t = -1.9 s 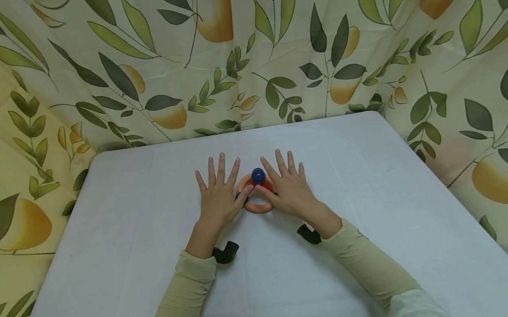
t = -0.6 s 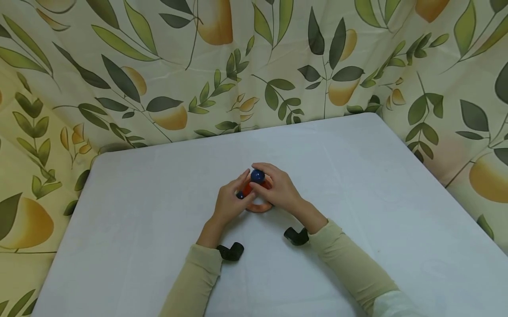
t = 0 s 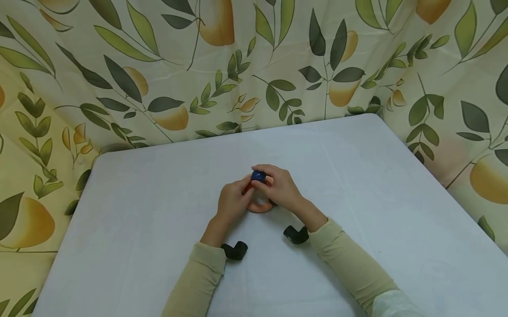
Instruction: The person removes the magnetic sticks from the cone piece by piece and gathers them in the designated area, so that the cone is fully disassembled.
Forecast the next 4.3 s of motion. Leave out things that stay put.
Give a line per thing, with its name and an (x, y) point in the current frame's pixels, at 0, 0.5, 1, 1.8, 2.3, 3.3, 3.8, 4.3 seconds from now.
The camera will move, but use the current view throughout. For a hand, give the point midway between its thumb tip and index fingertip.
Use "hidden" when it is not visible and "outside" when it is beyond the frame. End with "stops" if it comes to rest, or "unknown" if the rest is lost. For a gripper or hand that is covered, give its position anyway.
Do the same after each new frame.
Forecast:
blue magnetic ball: (259, 177) (260, 174) (259, 180) (257, 188) (257, 189) (259, 185) (262, 179) (265, 175)
blue magnetic ball: hidden (272, 200) (268, 209) (264, 220) stops
curved peach magnetic stick: (259, 209) (256, 207) (249, 210) (246, 218) stops
left hand: (264, 180) (261, 179) (256, 180) (255, 185) (259, 196) (273, 199) (275, 199) (270, 189)
right hand: (261, 176) (263, 174) (264, 179) (264, 188) (264, 188) (266, 185) (270, 177) (273, 173)

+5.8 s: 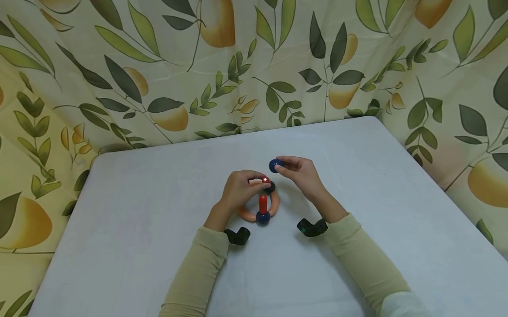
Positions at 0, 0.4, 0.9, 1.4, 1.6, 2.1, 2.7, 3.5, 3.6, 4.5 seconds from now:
blue magnetic ball: (275, 166) (282, 160) (288, 159) stops
red magnetic stick: (263, 204) (263, 204) (263, 204) (263, 204) (263, 204) (263, 204) (263, 204) (268, 201) (269, 201) (275, 195)
left hand: (276, 182) (277, 182) (277, 181) (277, 181) (276, 181) (264, 190) (274, 218) (281, 211) stops
right hand: (283, 164) (289, 157) (296, 157) (299, 158) (299, 158) (305, 153) (297, 179) (279, 196) (279, 196) (282, 192)

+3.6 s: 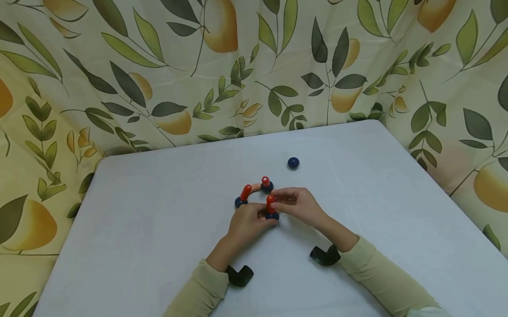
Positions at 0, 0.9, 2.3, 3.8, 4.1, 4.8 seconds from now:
red magnetic stick: (271, 204) (278, 199) (301, 188) hidden (300, 186) (300, 186)
left hand: (284, 215) (284, 215) (284, 215) (258, 201) (248, 195) (252, 200)
right hand: (281, 200) (284, 195) (309, 185) (279, 190) (265, 196) (256, 192)

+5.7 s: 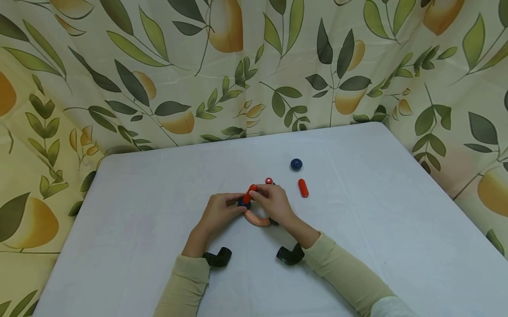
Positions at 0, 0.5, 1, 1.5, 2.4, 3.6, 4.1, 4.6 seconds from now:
red magnetic stick: (250, 194) (254, 196) (273, 193) (302, 182) (313, 187) stops
left hand: (255, 201) (255, 201) (255, 202) (256, 201) (255, 201) (262, 194) (281, 187) (282, 189)
right hand: (258, 193) (263, 194) (282, 190) (311, 180) (323, 184) (322, 178) (298, 176) (277, 184)

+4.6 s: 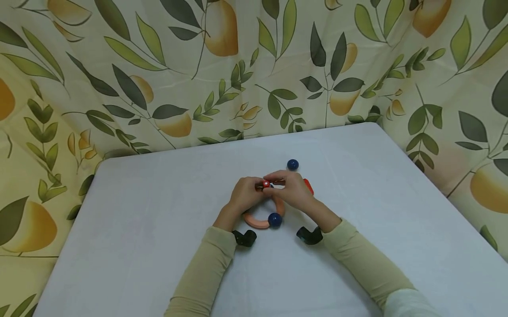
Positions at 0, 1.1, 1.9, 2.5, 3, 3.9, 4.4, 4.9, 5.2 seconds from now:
red magnetic stick: (266, 184) (272, 181) (300, 176) (321, 186) (316, 186) stops
left hand: (278, 189) (279, 188) (279, 188) (279, 188) (279, 188) (278, 189) (274, 206) (276, 222) (275, 228)
right hand: (273, 184) (282, 174) (311, 167) (328, 178) (323, 177) (320, 178) (314, 179) (294, 204) (285, 220)

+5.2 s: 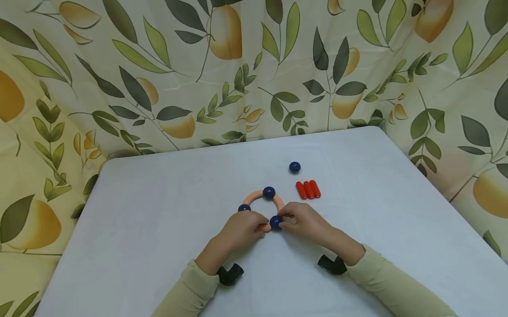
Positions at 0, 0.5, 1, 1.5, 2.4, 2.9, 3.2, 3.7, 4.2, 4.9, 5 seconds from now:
blue magnetic ball: (276, 223) (276, 223) (279, 214) stops
curved peach magnetic stick: (264, 228) (264, 231) (264, 232) (260, 231) (259, 229) (278, 215) (294, 201) (314, 187) (325, 185) stops
left hand: (276, 229) (278, 229) (279, 232) (267, 216) (261, 215) stops
right hand: (287, 221) (286, 225) (288, 217) (277, 219) (274, 231) (292, 221) (307, 206) (326, 192) (337, 189) stops

